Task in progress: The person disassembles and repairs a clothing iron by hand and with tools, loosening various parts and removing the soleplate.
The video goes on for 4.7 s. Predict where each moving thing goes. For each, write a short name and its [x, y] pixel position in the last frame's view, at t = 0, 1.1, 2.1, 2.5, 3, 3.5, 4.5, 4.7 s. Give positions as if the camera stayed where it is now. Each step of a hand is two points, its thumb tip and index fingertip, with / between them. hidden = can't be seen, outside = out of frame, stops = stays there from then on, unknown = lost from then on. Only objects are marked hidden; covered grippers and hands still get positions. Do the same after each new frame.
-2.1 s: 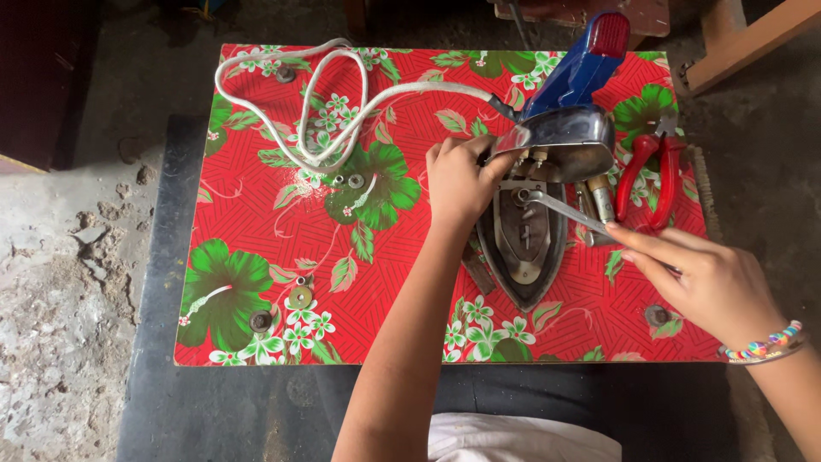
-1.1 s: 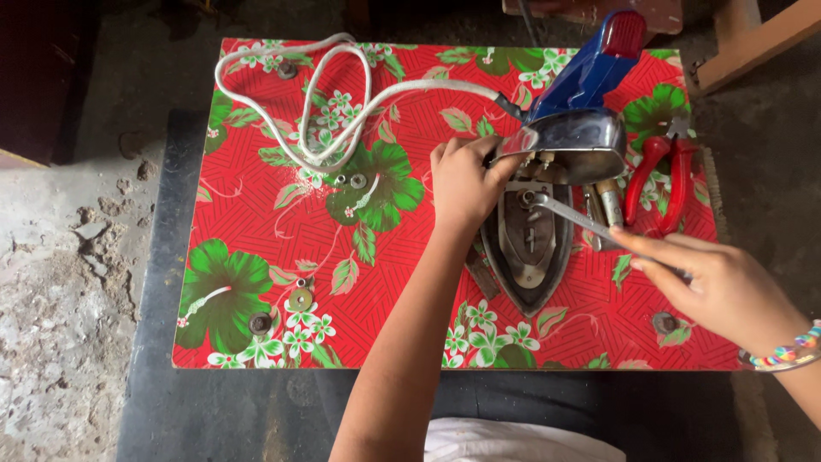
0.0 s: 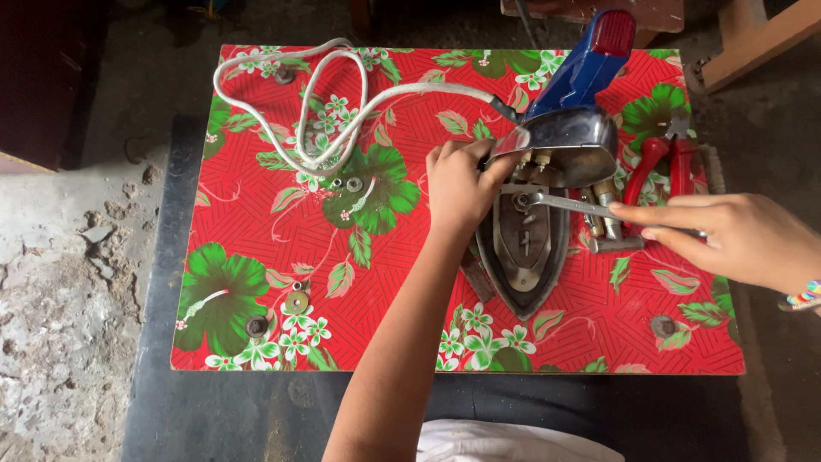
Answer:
clothing iron with blue handle: [531, 190] [528, 185] [535, 182] [530, 175] [527, 172] [528, 170] [528, 184] [532, 185]
silver offset ring wrench: [616, 213] [728, 211] [654, 187] [654, 187] [654, 187] [654, 187] [669, 286] [681, 287]
left hand: [518, 156]/[501, 154] [507, 144]/[502, 146] [507, 142]/[493, 155] [503, 145]/[496, 149] [502, 145]/[495, 151] [502, 145]/[493, 151] [507, 168]/[471, 109] [482, 175]/[447, 132]
right hand: [649, 237]/[606, 213] [742, 240]/[739, 208] [599, 212]/[601, 198] [520, 204]/[536, 196] [522, 202]/[529, 190] [524, 204]/[525, 188] [658, 295]/[645, 234] [657, 298]/[650, 240]

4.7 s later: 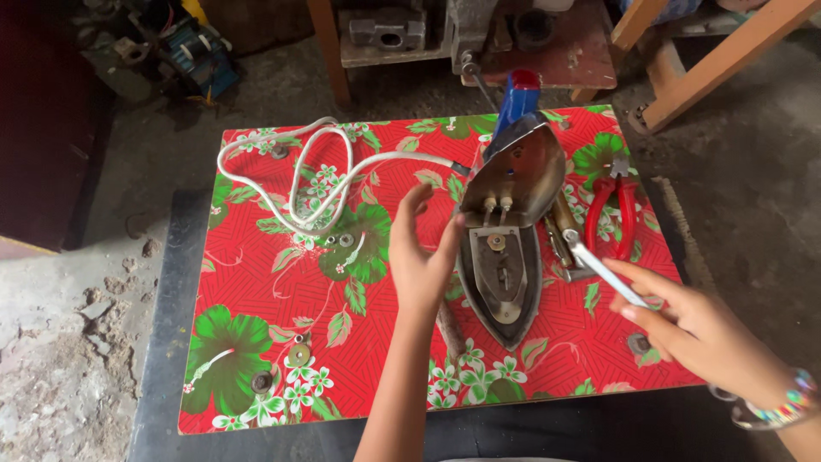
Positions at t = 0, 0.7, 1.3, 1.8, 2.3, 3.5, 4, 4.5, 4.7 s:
silver offset ring wrench: [638, 300] [580, 291] [568, 268] [570, 278] [578, 281] [583, 257] [540, 293] [504, 311] [491, 279]
left hand: [460, 221]/[426, 188] [484, 288]/[481, 262] [485, 289]/[482, 268] [485, 288]/[481, 268] [485, 287]/[481, 268] [489, 286]/[484, 266] [485, 287]/[481, 267] [480, 282]/[481, 264] [491, 289]/[482, 264]
right hand: [630, 317]/[614, 266] [558, 275]/[539, 273] [543, 256]/[541, 267] [543, 258]/[547, 285] [581, 309]/[563, 264] [621, 312]/[595, 274] [556, 355]/[545, 290] [500, 364]/[513, 298] [464, 363]/[481, 297]

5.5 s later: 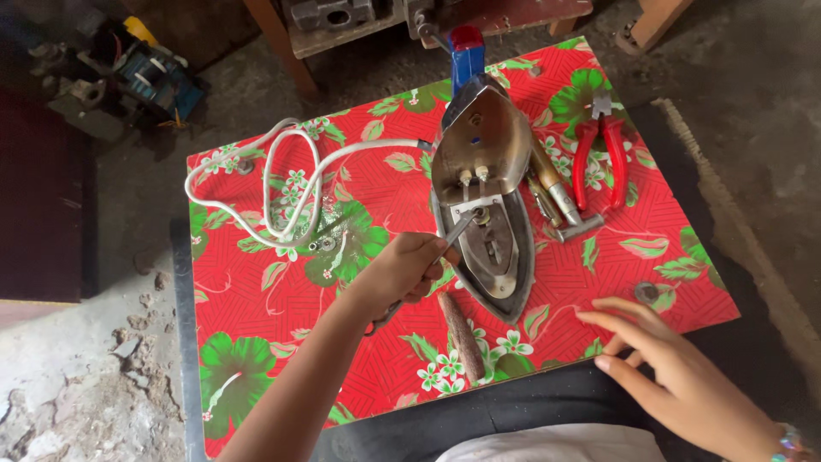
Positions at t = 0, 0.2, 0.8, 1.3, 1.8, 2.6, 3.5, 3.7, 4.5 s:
clothing iron with blue handle: [478, 196] [478, 196] [478, 196] [477, 198] [463, 166] [445, 132] stops
silver offset ring wrench: [423, 263] [424, 265] [423, 266] [428, 257] [416, 229] [399, 194] [436, 206] [440, 205] [483, 194]
left hand: [441, 243]/[455, 263] [440, 242]/[447, 265] [443, 243]/[447, 270] [445, 242]/[450, 268] [428, 207]/[437, 230] [412, 169]/[423, 191] [439, 170]/[453, 177] [443, 177]/[456, 172] [462, 168]/[476, 164]
right hand: [604, 363]/[581, 316] [612, 347]/[591, 299] [511, 261]/[503, 229] [518, 316]/[490, 224] [486, 271]/[474, 214] [467, 222]/[454, 176] [473, 216]/[455, 234] [453, 241]/[447, 250] [510, 220]/[511, 229]

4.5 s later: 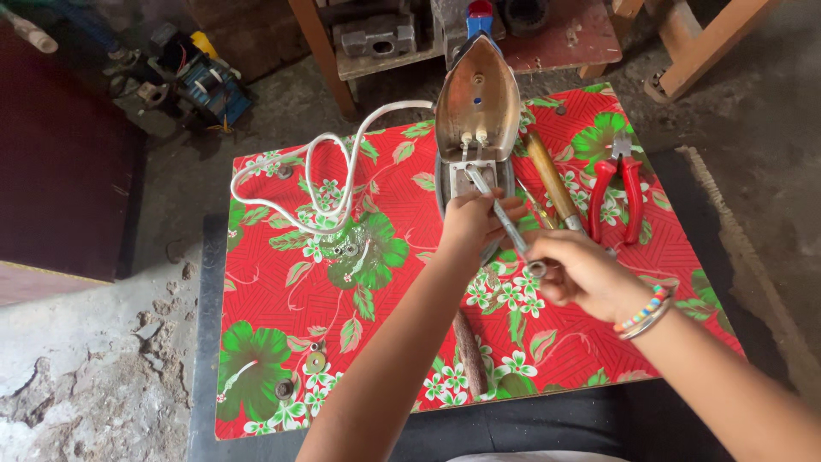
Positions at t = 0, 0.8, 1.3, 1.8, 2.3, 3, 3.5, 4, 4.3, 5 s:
clothing iron with blue handle: [475, 160] [475, 161] [472, 158] [470, 156] [468, 155] [466, 153] [464, 154] stops
silver offset ring wrench: [504, 219] [533, 205] [540, 194] [543, 153] [596, 152] [586, 197] stops
left hand: [486, 194]/[500, 192] [471, 217]/[461, 191] [466, 221]/[457, 194] [464, 221]/[458, 192] [464, 222]/[456, 191] [462, 223]/[455, 195] stops
right hand: [528, 247]/[529, 256] [544, 214]/[540, 227] [552, 196]/[549, 218] [558, 149]/[591, 153] [610, 161]/[619, 155] [473, 177]/[473, 169] [471, 178]/[474, 171] [471, 174]/[475, 168] [461, 170]/[449, 167] [463, 170]/[473, 167]

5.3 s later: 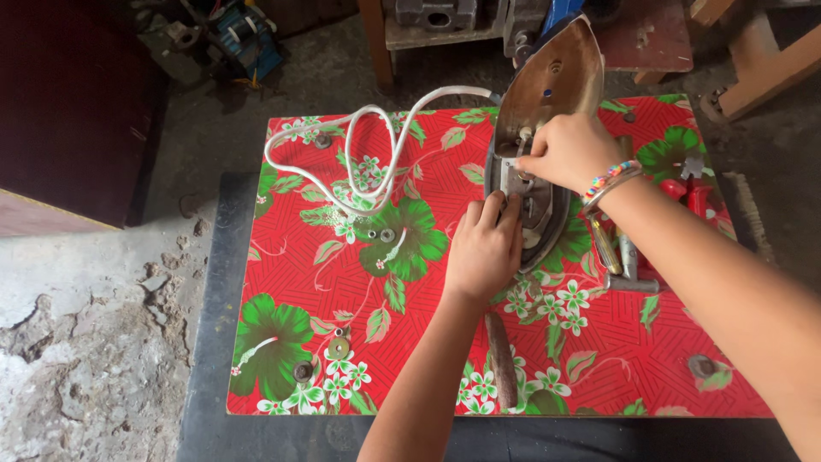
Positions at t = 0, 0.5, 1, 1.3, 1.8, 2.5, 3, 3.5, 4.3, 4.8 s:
small metal nut: [525, 172] [526, 171] [527, 170] hidden hidden hidden hidden [302, 308] stops
right hand: [523, 166]/[536, 161] [525, 167]/[538, 161] [527, 161]/[535, 156] [525, 166]/[527, 160] [529, 171]/[525, 161] [522, 158]/[520, 150] [304, 294]/[303, 294] [298, 298]/[280, 293] [561, 168]/[545, 153] [543, 175]/[533, 156]

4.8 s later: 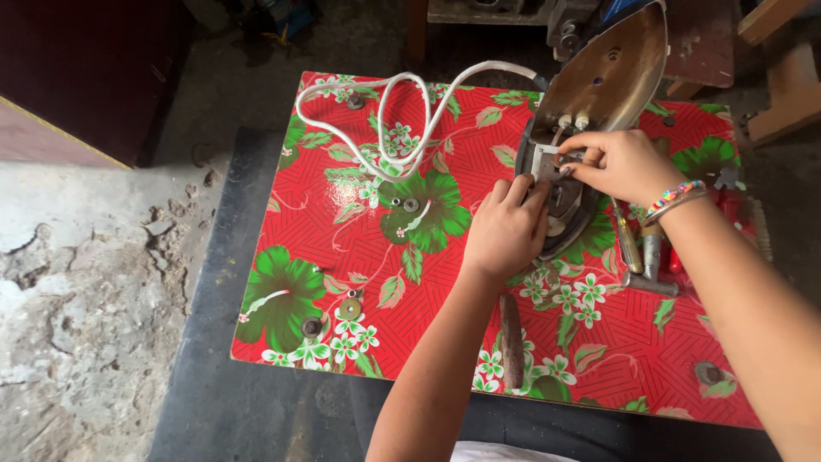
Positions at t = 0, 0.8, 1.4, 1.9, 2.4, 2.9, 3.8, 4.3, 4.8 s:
thin brownish washer: [562, 162] [559, 158] hidden hidden hidden hidden hidden [594, 171] [601, 173]
right hand: [569, 171]/[562, 151] [560, 168]/[559, 145] [554, 166]/[573, 154] [546, 159]/[569, 156] [541, 158]/[559, 147] [544, 155]/[562, 156] [557, 153]/[557, 146] [609, 190]/[603, 169] [603, 186]/[604, 166]

